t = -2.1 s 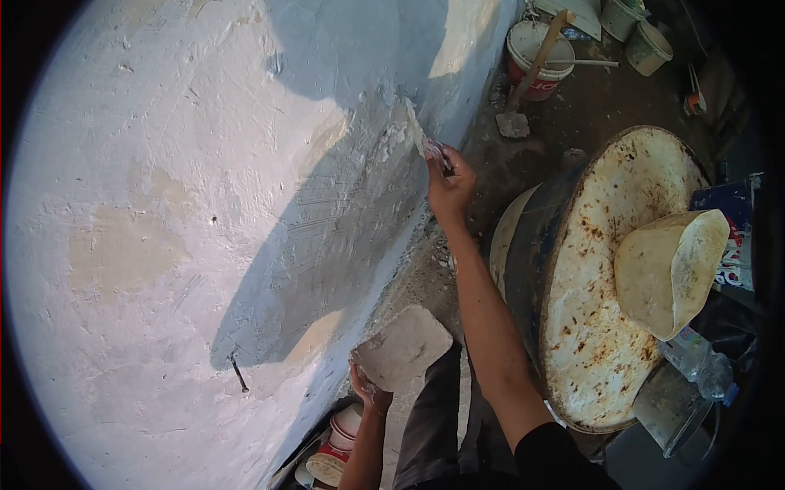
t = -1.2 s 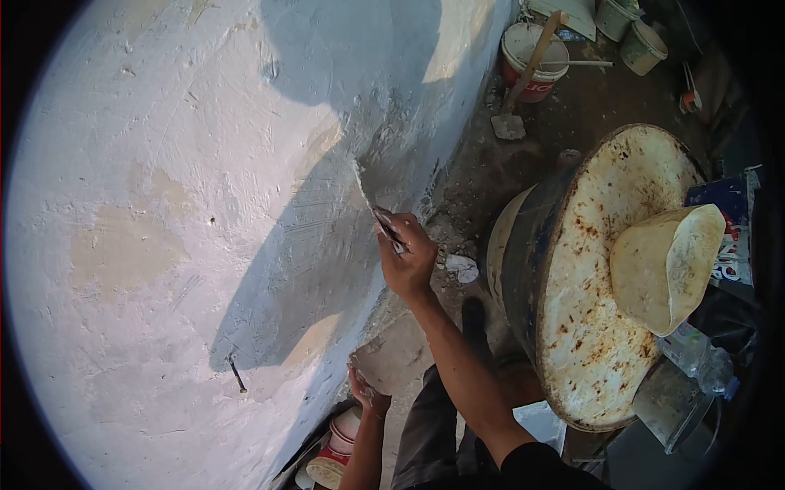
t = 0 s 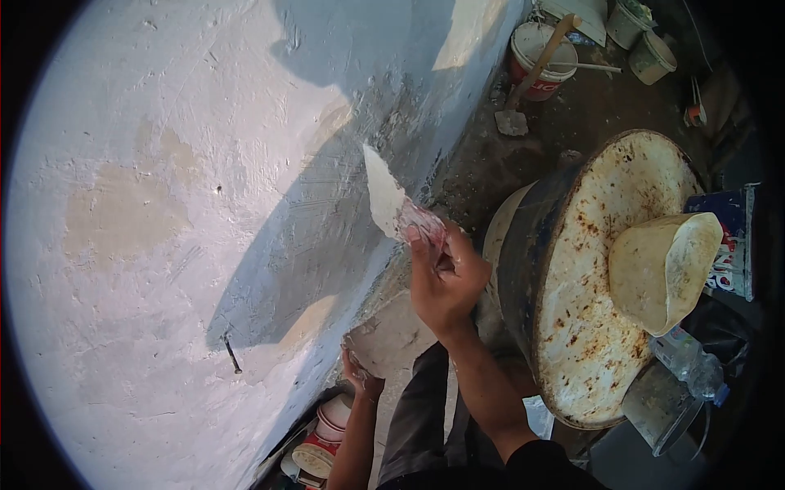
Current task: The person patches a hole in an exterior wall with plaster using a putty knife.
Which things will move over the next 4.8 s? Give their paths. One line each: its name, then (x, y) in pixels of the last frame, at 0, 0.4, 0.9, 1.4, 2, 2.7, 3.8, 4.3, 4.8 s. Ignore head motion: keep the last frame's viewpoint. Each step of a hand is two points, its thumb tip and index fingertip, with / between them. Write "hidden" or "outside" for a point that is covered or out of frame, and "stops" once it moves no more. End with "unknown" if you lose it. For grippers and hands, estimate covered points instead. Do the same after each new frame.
red-handled putty knife: (399, 208) (453, 325) (418, 307) (400, 342) (433, 320) (378, 353) (438, 317) (431, 318) (403, 326)
rectangular plaster tray: (390, 334) (403, 321) (405, 324) (411, 317) (403, 319) (412, 313) (403, 318) (405, 319) (406, 308)
left hand: (342, 347)/(361, 329) (360, 339)/(369, 320) (356, 332)/(378, 314) (360, 330)/(380, 311) (351, 333)/(367, 308) (356, 333)/(373, 308) (347, 339)/(364, 310) (354, 337)/(368, 309) (354, 328)/(367, 304)
right hand: (415, 239)/(422, 223) (466, 327)/(468, 313) (432, 317)/(426, 303) (418, 346)/(400, 337) (449, 326)/(438, 313) (405, 358)/(393, 350) (455, 335)/(446, 320) (441, 327)/(440, 316) (418, 331)/(412, 322)

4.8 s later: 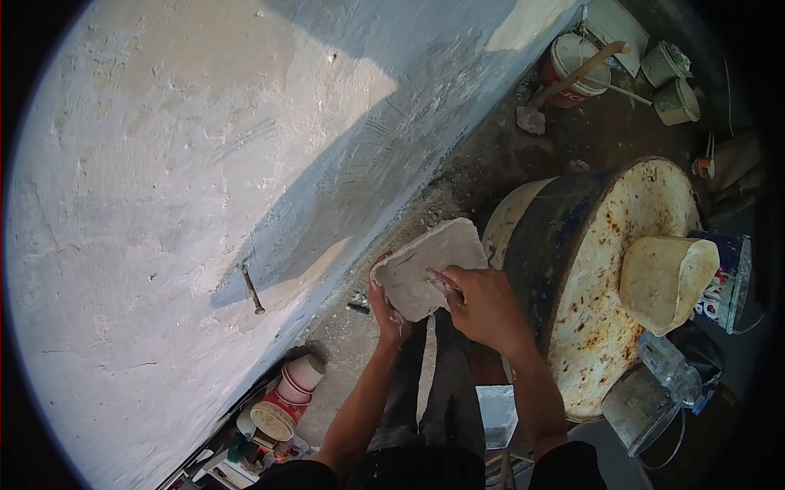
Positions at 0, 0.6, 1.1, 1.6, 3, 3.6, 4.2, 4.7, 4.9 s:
red-handled putty knife: (438, 283) (426, 277) (435, 275) (431, 272) (475, 90) (461, 156) (478, 101) (447, 128) (435, 142)
rectangular plaster tray: (428, 268) (433, 260) (432, 264) (433, 256) (400, 266) (403, 270) (404, 280) (400, 284) (397, 289)
left hand: (370, 281)/(385, 258) (371, 279)/(393, 259) (372, 278)/(395, 259) (373, 277)/(392, 258) (350, 286)/(360, 260) (352, 287)/(365, 263) (362, 298)/(362, 275) (346, 297)/(365, 276) (355, 303)/(359, 279)
right hand: (453, 291)/(448, 280) (434, 281)/(435, 272) (447, 279)/(439, 271) (444, 277)/(446, 269) (466, 111)/(476, 103) (471, 174)/(477, 157) (478, 119)/(481, 110) (447, 147)/(451, 137) (437, 164)/(441, 153)

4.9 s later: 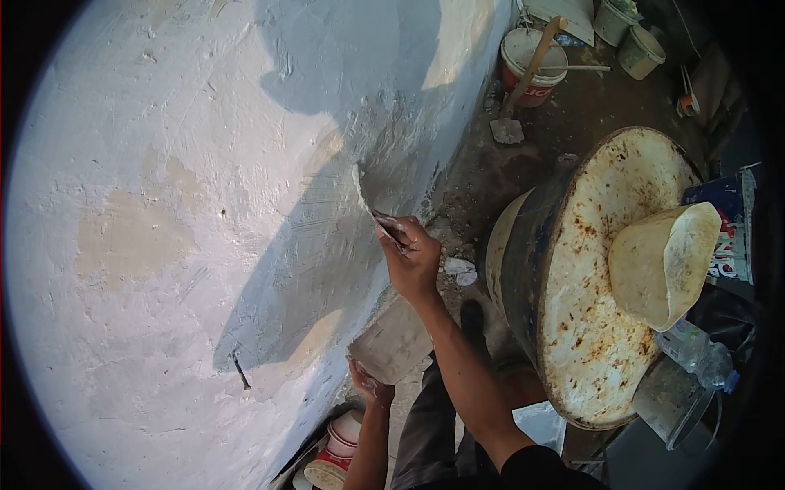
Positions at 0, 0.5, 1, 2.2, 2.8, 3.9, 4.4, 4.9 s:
red-handled putty knife: (373, 212) (444, 154) (387, 185) (376, 225) (397, 170) (374, 212) (406, 215) (352, 219)
rectangular plaster tray: (394, 343) (396, 342) (394, 344) (399, 347) (395, 349) (397, 352) (404, 358) (398, 359)
left hand: (355, 363)/(359, 340) (350, 366)/(363, 342) (348, 364)/(361, 343) (361, 370)/(364, 349) (352, 375)/(359, 352) (348, 371)/(363, 351) (358, 381)/(373, 358) (350, 376)/(365, 357)
right hand: (380, 232)/(383, 220) (445, 167)/(450, 164) (386, 207)/(390, 201) (396, 246)/(392, 228) (400, 197)/(402, 180) (388, 237)/(381, 219) (415, 233)/(417, 220) (375, 247)/(360, 225)

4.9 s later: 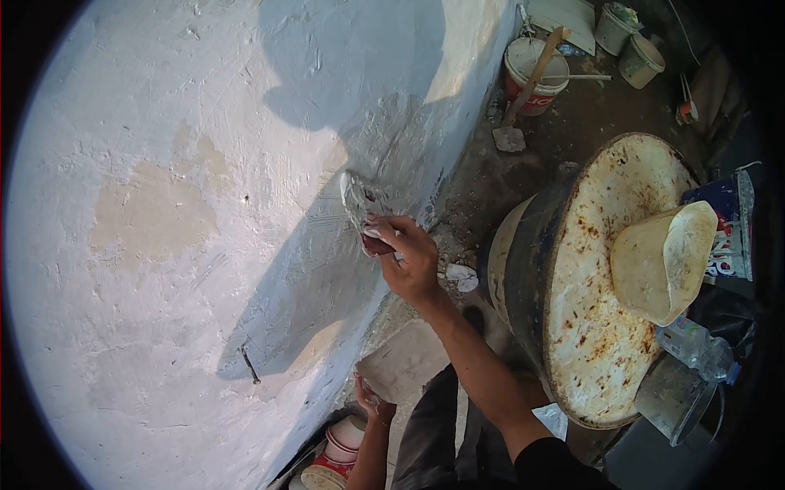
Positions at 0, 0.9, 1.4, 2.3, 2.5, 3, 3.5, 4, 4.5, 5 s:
red-handled putty knife: (365, 216) (383, 196) (444, 139) (348, 168) (330, 208) (398, 217) (408, 127) (381, 168) (337, 249) (419, 139)
rectangular plaster tray: (404, 360) (407, 362) (412, 364) (395, 369) (395, 370) (402, 377) (405, 379) (402, 380) stops
left hand: (355, 376)/(370, 358) (357, 376)/(374, 360) (361, 378)/(380, 361) (345, 380)/(362, 366) (346, 385)/(361, 369) (349, 391)/(366, 374) (353, 394)/(370, 378) (351, 394)/(368, 377) stops
right hand: (387, 244)/(374, 222) (395, 196)/(402, 191) (446, 163)/(452, 149) (361, 206)/(351, 185) (347, 247)/(331, 225) (420, 245)/(417, 222) (422, 148)/(421, 132) (402, 195)/(396, 175) (369, 281)/(356, 266) (433, 165)/(434, 148)

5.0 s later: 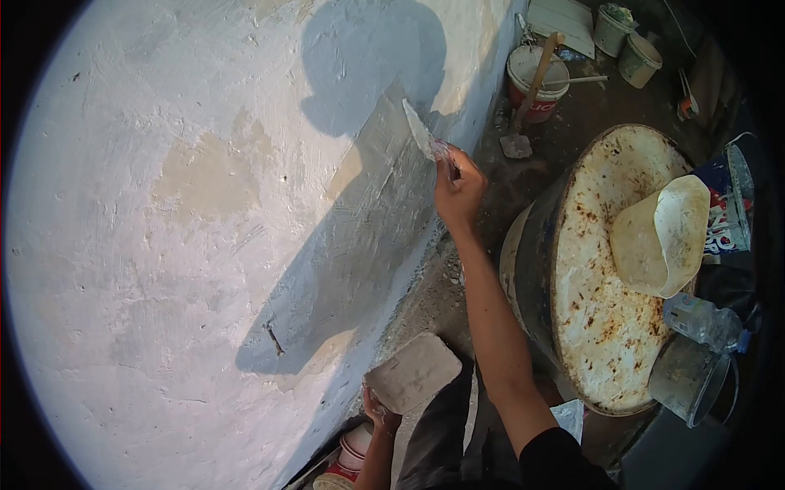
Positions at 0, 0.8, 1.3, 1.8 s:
red-handled putty knife: (428, 138) (421, 156) (370, 215) (410, 116)
right hand: (441, 161)/(441, 147) (421, 179)/(422, 162) (386, 246)/(377, 227) (423, 140)/(421, 122)

